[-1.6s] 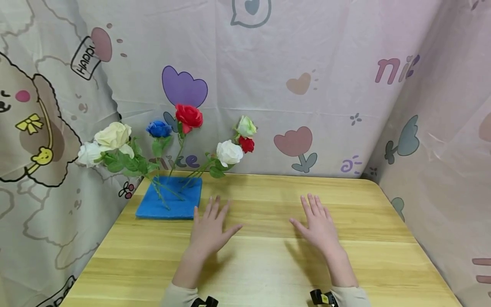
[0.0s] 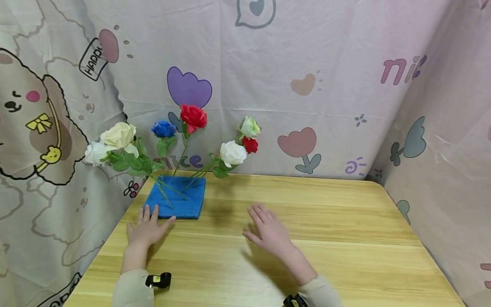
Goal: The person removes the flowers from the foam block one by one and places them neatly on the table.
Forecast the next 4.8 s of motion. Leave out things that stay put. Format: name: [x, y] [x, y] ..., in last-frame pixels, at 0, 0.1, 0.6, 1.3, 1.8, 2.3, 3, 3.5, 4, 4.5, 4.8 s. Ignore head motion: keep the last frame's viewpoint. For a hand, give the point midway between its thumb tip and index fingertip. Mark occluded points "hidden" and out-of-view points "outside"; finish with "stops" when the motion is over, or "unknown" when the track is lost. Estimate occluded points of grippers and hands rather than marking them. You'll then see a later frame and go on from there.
cream artificial rose: [138, 160] [138, 160] [138, 160] [138, 160] [138, 160] [138, 160] [138, 160] [134, 163] [127, 171] [151, 171] [158, 175]
right hand: [241, 222] [237, 224] [217, 223] [192, 219] [182, 217] [172, 214] [161, 209] [158, 206] [158, 207] stops

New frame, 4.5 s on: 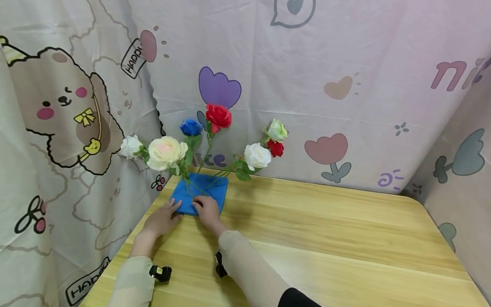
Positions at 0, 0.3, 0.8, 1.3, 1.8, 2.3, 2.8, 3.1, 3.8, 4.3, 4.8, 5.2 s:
cream artificial rose: [178, 168] [184, 172] [210, 179] [217, 182] [239, 184] [266, 184] [284, 183] [295, 183] [317, 184] [329, 185] [341, 183] [354, 184]
right hand: [185, 203] [186, 203] [189, 204] [189, 207] [190, 212] [203, 214] [215, 211] [225, 211] [249, 211] [268, 215] [294, 221] [319, 228]

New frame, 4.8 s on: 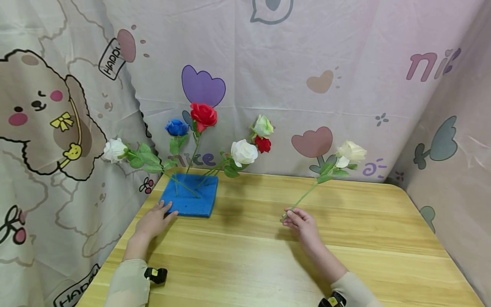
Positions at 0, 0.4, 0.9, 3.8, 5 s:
cream artificial rose: [327, 175] [339, 176] [358, 181] [393, 209] [393, 209]
right hand: [283, 214] [307, 220] [337, 228] [421, 247] [342, 218]

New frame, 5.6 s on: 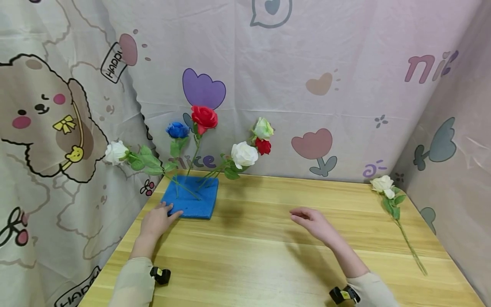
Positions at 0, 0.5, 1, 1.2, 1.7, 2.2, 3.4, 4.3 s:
right hand: [287, 216] [248, 216] [220, 210] [212, 207] [197, 201] [188, 198] stops

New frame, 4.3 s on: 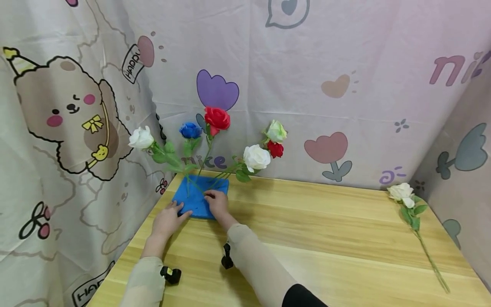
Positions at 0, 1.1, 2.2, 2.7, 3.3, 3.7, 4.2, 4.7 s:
white artificial rose: [166, 158] [179, 152] [213, 146] [237, 140] [279, 144] [301, 150] [320, 160] [338, 170]
right hand: [197, 196] [199, 195] [212, 208] [220, 208] [246, 205] [264, 208] [288, 216] [314, 226]

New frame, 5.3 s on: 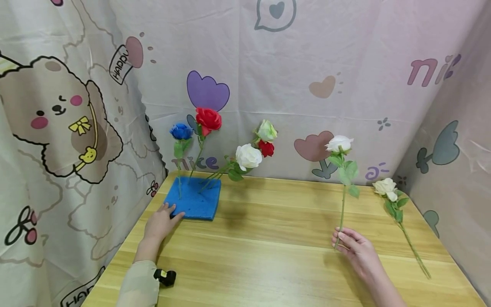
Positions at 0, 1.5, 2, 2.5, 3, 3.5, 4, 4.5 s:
white artificial rose: [344, 177] [380, 212] stops
right hand: [337, 235] [387, 257] [390, 257] [397, 255] [401, 250] [383, 235] [354, 221] [318, 217]

